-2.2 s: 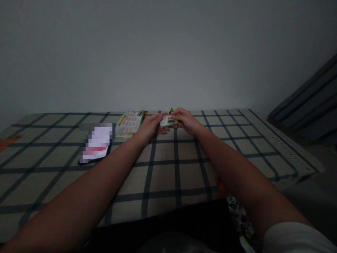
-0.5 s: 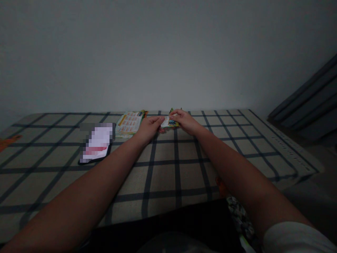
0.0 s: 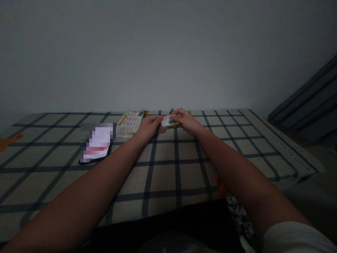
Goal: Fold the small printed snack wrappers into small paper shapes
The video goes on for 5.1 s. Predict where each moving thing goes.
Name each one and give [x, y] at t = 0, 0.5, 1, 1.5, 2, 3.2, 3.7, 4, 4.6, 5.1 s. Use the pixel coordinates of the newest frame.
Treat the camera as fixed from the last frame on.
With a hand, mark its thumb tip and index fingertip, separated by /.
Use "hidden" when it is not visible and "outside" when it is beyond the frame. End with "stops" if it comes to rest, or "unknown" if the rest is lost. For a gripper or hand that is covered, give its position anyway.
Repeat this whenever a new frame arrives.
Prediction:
right hand: [168, 117]/[172, 116] [169, 116]/[173, 115] [165, 124]/[169, 118] [165, 128]/[168, 125] [167, 120]/[168, 123] [168, 117]/[168, 119] [168, 116]/[169, 117] [168, 117]/[169, 118] [169, 114]/[169, 114] [168, 116]/[171, 119]

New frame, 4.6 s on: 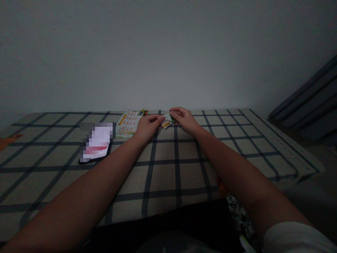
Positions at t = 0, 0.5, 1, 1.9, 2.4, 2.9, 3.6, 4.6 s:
left hand: [166, 118]/[166, 119] [168, 119]/[166, 122] [170, 120]/[168, 122] [169, 121]/[168, 123] [167, 119]/[166, 123] [168, 119]/[168, 123] [167, 120]/[168, 123] [168, 122]/[168, 126]
right hand: [169, 113]/[169, 113] [168, 115]/[171, 119] [168, 115]/[171, 119] stops

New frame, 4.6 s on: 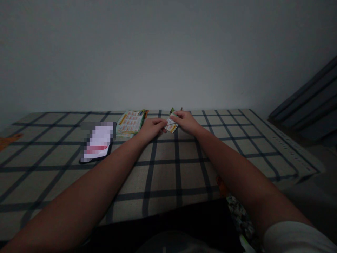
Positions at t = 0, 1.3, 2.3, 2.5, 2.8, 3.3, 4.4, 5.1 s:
small folded printed paper: [171, 125] [171, 127] [168, 123] [168, 123] [168, 124] [167, 121] [171, 119] [171, 118]

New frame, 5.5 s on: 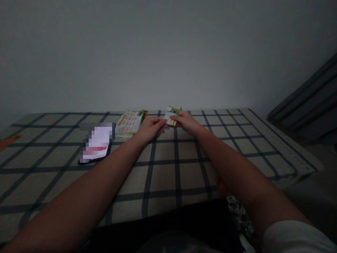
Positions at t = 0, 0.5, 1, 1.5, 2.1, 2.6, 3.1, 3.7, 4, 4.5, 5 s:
small folded printed paper: [171, 117] [170, 118] [168, 115] [168, 120] [165, 123] [165, 123] [166, 123] [167, 124] stops
left hand: [168, 120]/[167, 126] [164, 123]/[167, 113] [162, 115]/[161, 121] [164, 117]/[166, 123] [160, 117]/[163, 122] [163, 116]/[163, 121] [163, 117]/[165, 119] [165, 117]/[166, 118] [165, 117]/[166, 119] [162, 117]/[165, 120] [160, 116]/[159, 126]
right hand: [168, 117]/[169, 119] [168, 116]/[169, 117] [172, 106]/[176, 116] [166, 118]/[168, 113] [165, 124]/[162, 122] [164, 125]/[162, 123] [166, 121]/[166, 122] [167, 120]/[166, 123] [167, 120]/[166, 123] [165, 120]/[167, 125] [164, 122]/[171, 126]

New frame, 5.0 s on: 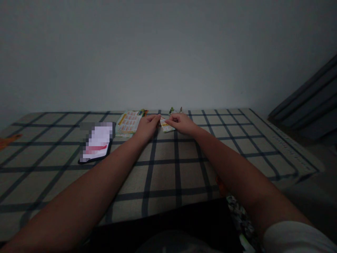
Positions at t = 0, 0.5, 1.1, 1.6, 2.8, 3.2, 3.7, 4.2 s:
left hand: [160, 115]/[159, 125] [163, 116]/[163, 123] [166, 117]/[164, 125] [163, 116]/[164, 119] [166, 119]/[163, 125] [166, 119]/[163, 124] [163, 117]/[161, 124] [166, 116]/[167, 116]

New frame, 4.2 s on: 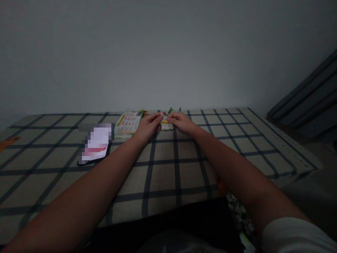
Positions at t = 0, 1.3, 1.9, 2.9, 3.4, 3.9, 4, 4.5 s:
left hand: [165, 117]/[166, 116] [166, 120]/[160, 122] [168, 121]/[163, 123] [168, 125]/[165, 128] [167, 120]/[165, 128] [165, 118]/[163, 126] [165, 118]/[163, 126] [165, 115]/[164, 123]

